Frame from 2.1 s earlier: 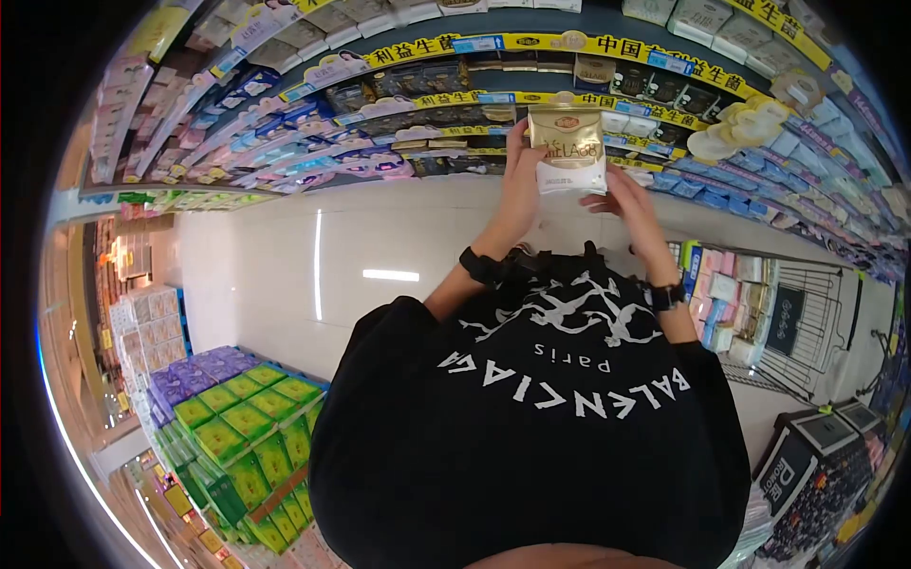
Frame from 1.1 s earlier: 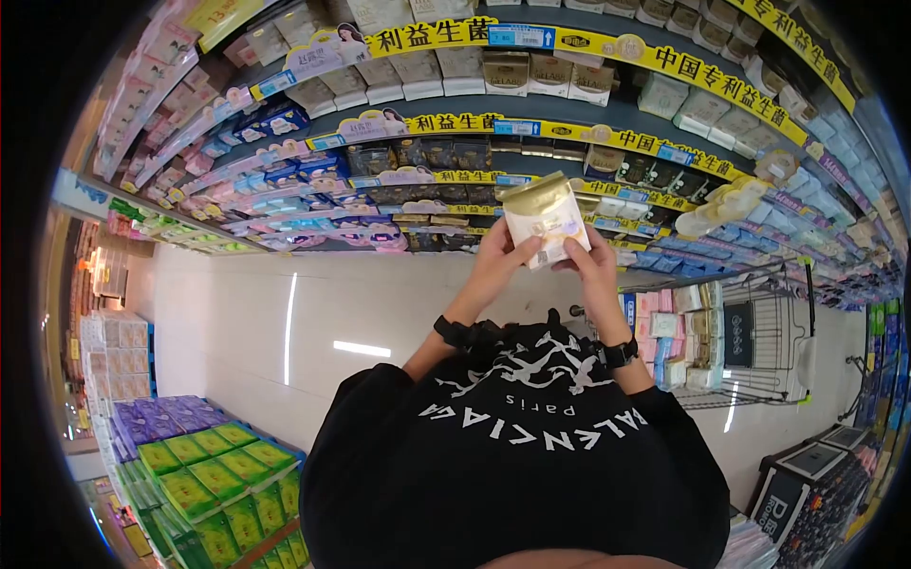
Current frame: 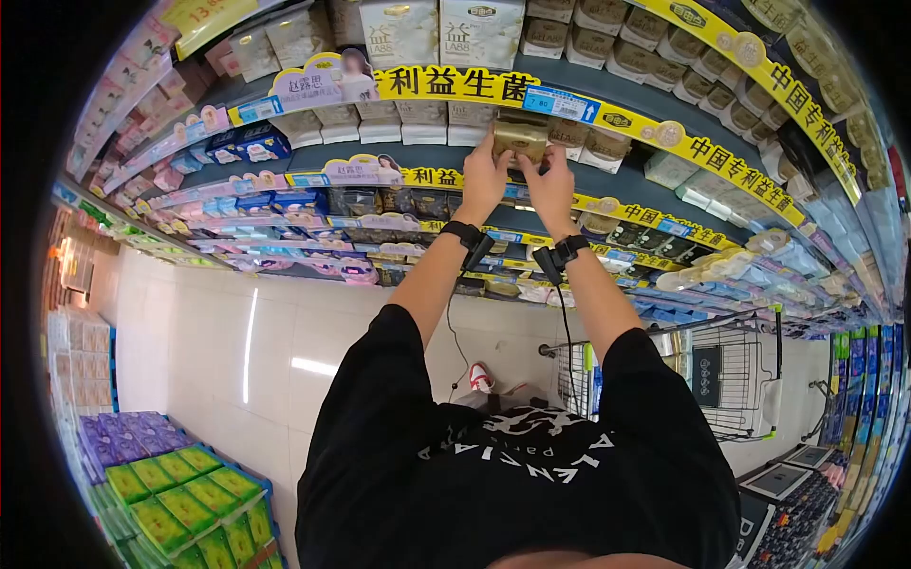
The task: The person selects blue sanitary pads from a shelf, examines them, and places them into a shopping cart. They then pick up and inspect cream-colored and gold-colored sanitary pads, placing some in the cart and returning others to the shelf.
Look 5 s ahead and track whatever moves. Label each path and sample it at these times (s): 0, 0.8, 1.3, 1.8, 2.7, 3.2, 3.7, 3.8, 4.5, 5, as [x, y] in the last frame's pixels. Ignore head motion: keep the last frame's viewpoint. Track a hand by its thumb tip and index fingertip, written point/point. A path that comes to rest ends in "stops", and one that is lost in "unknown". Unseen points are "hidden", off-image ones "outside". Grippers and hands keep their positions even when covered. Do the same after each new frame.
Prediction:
gold and white sanitary pad pack: hidden [659, 418] [659, 418] [689, 415] [668, 370] [611, 428] [591, 458] [585, 466] [536, 502] [531, 491]
left hand: [510, 153]/[495, 121] [493, 426]/[496, 403] [556, 415]/[558, 396] [566, 395]/[561, 378] [585, 473]/[572, 462] [628, 475]/[617, 442] [590, 529]/[578, 509] [575, 534]/[563, 515] [508, 564]/[512, 532] [501, 543]/[503, 513]
right hand: [521, 155]/[540, 150] [594, 490]/[599, 487] [611, 482]/[614, 479] [696, 418]/[706, 414] [677, 374]/[681, 369] [648, 446]/[654, 414] [614, 507]/[610, 492] [609, 526]/[609, 499] [561, 568]/[573, 540] outside/[555, 561]

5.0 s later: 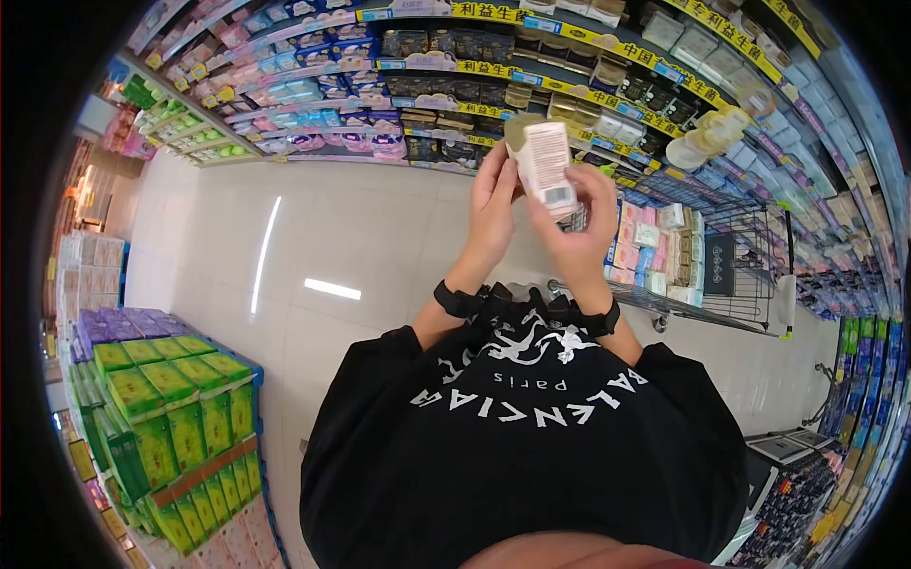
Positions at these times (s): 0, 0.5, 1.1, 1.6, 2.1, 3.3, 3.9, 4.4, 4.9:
gold and white sanitary pad pack: [542, 165] [536, 107] [518, 23] [585, 24] [579, 6] stops
gold and white sanitary pad pack: hidden hidden hidden hidden hidden [693, 217] [720, 227] [548, 92] [514, 69]
left hand: [508, 161]/[512, 139] [543, 143]/[531, 97] [494, 7]/[522, 17] [565, 12]/outside [576, 8]/outside [599, 145]/[596, 147] [582, 152]/[582, 149] [531, 111]/[534, 90] [490, 79]/[481, 65]
right hand: [539, 200]/[572, 170] [556, 121]/[533, 110] [521, 38]/[533, 18] [585, 28]/[603, 21] [586, 3]/outside [694, 221]/[699, 224] [722, 219]/[721, 219] [576, 87]/[586, 76] [530, 85]/[549, 78]

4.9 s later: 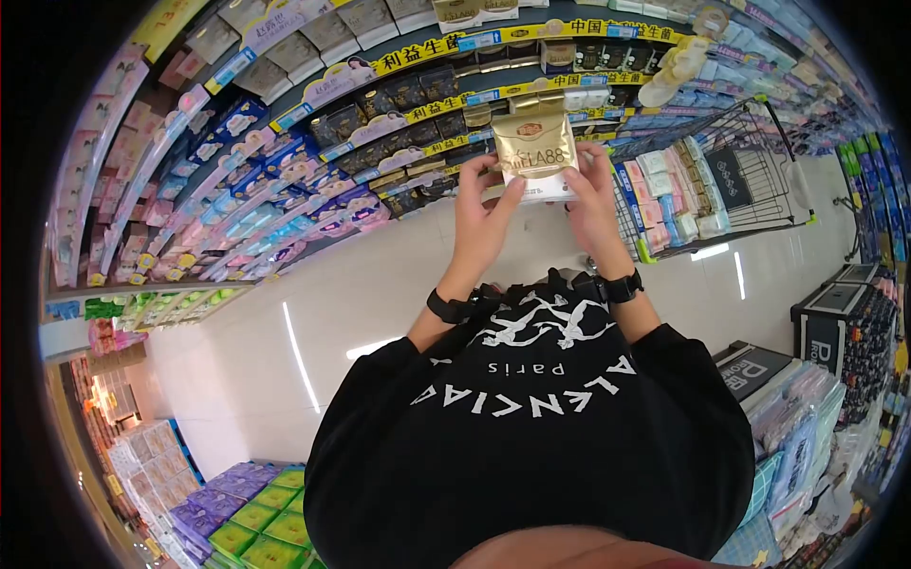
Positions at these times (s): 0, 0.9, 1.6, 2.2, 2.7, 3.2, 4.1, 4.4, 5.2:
gold and white sanitary pad pack: [535, 154] [608, 176] [609, 167] [594, 172] [580, 178] [576, 161] [534, 137] [533, 119] outside
left hand: [521, 183]/[494, 161] [632, 214]/[609, 163] [628, 216]/[622, 165] [562, 175]/[583, 166] [570, 184]/[578, 193] [565, 195]/[558, 160] [488, 152]/[492, 115] [527, 127]/[519, 100] [577, 10]/outside
right hand: [564, 169]/[571, 144] [632, 185]/[592, 171] [645, 182]/[630, 162] [623, 204]/[620, 177] [606, 184]/[605, 156] [607, 191]/[604, 155] [554, 156]/[570, 134] [555, 115]/[540, 103] outside

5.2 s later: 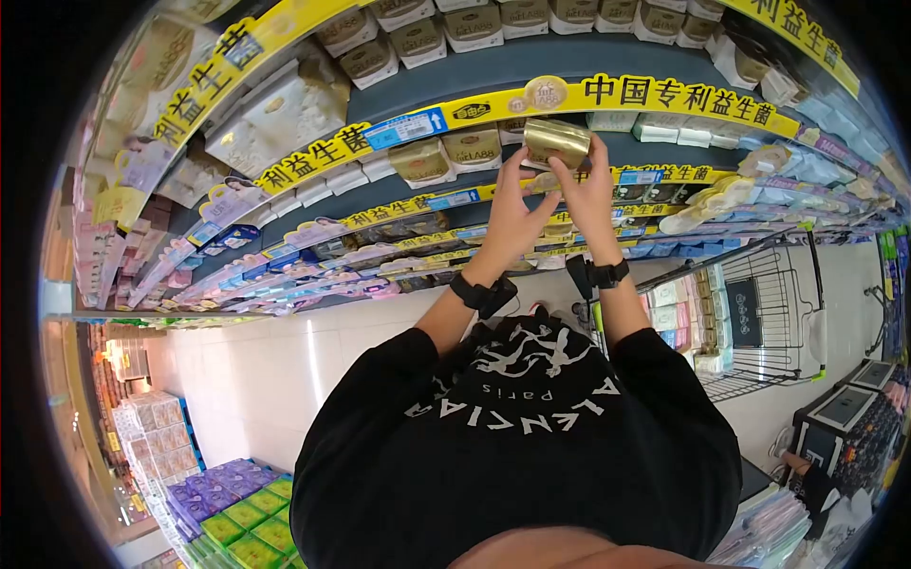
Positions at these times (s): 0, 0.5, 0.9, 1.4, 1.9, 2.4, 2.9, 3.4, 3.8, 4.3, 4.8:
gold and white sanitary pad pack: [557, 144] [524, 140] stops
white and green pad pack with yellow edge: [664, 321] [664, 321] [664, 321] [664, 321] [664, 321] [664, 321] [664, 321] [664, 321] [536, 521] outside outside
left hand: [559, 196]/[527, 149] [535, 198]/[520, 168] [488, 329]/[489, 293] [454, 420]/[460, 390] [456, 439]/[460, 409] [524, 434]/[517, 407] [564, 461]/[552, 444] [551, 490]/[541, 473] [525, 554]/[516, 531] outside outside
right hand: [554, 159]/[582, 131] [549, 150]/[561, 127] [596, 288]/[601, 274] [552, 422]/[561, 408] [562, 451]/[573, 435] [677, 370]/[691, 360] [654, 367]/[662, 363] [669, 343]/[680, 340] [538, 541]/[559, 533] outside outside

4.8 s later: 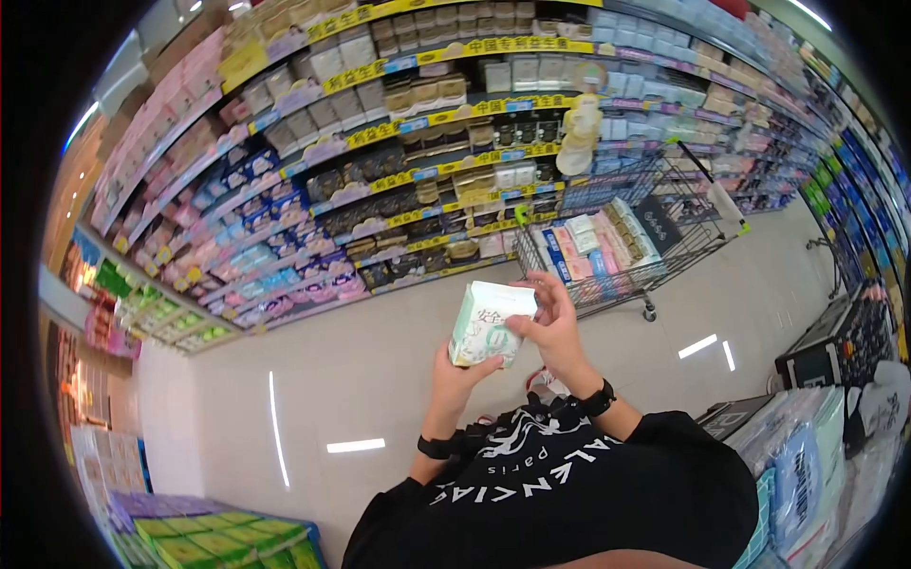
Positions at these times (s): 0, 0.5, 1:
white and green pad pack with yellow edge: [492, 324] [565, 240] [609, 179]
left hand: [499, 358]/[485, 330] [559, 250]/[553, 246] [612, 194]/[592, 173]
right hand: [510, 320]/[528, 274] [587, 247]/[577, 236] [632, 185]/[622, 183]

